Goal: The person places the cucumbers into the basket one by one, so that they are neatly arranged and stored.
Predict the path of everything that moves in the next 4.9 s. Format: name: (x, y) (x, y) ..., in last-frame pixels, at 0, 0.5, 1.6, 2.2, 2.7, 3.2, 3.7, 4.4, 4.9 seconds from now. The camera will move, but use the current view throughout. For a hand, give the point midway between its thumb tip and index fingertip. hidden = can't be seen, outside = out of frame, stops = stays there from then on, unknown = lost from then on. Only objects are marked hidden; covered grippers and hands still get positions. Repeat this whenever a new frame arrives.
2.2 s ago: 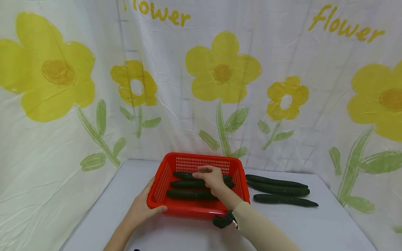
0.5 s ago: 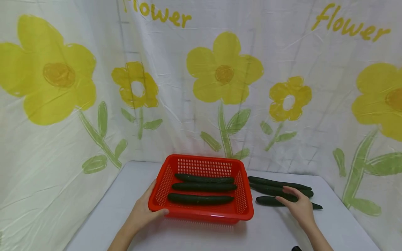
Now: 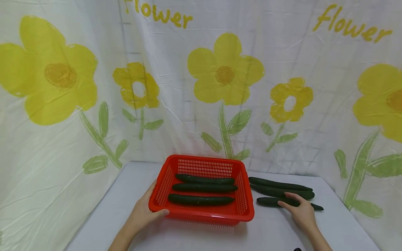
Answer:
dark green cucumber: (290, 203) (291, 204) (292, 206) (292, 203) (291, 191) (285, 181) (270, 169) (244, 162) (226, 161)
right hand: (280, 198) (277, 201) (279, 203) (278, 199) (277, 187) (272, 177) (259, 166) (234, 159) (215, 158)

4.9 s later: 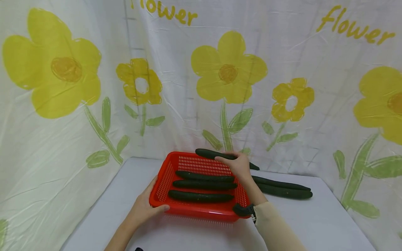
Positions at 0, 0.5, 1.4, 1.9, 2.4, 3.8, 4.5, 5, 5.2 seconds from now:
dark green cucumber: (227, 158) (208, 164) (207, 171) (205, 175) (204, 185) (205, 188) stops
right hand: (216, 156) (198, 161) (200, 168) (197, 173) (196, 182) (233, 165) (265, 182) (281, 189) (280, 190)

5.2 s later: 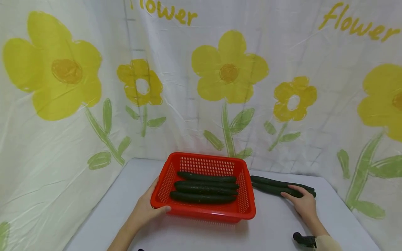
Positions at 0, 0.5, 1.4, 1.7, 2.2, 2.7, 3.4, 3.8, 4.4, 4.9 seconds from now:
dark green cucumber: (284, 192) (284, 192) (284, 193) (285, 193) (286, 186) (282, 177) (259, 165) (244, 165) (223, 172) (209, 183)
right hand: (283, 190) (281, 192) (281, 193) (281, 193) (281, 185) (279, 177) (257, 165) (242, 165) (221, 172) (207, 181)

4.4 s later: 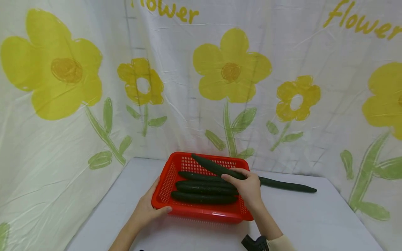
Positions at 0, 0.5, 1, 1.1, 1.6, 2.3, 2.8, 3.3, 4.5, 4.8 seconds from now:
dark green cucumber: (224, 172) (210, 183) (210, 186) (209, 186) (209, 192) (207, 208) stops
right hand: (223, 172) (208, 182) (206, 186) (205, 187) (205, 191) (214, 180) (246, 174) (266, 179) (275, 183) (276, 184)

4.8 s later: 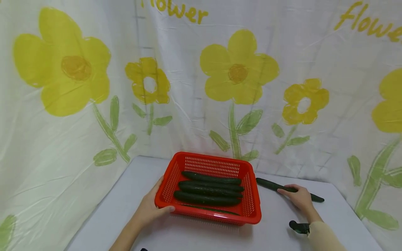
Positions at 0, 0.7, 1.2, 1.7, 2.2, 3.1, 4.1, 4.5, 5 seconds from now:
slender dark green cucumber: (290, 190) (291, 192) (293, 186) (295, 174) (283, 167) (236, 156) (213, 163) (213, 166) (211, 173)
right hand: (280, 188) (281, 190) (282, 184) (283, 172) (272, 165) (226, 154) (204, 162) (204, 164) (207, 162)

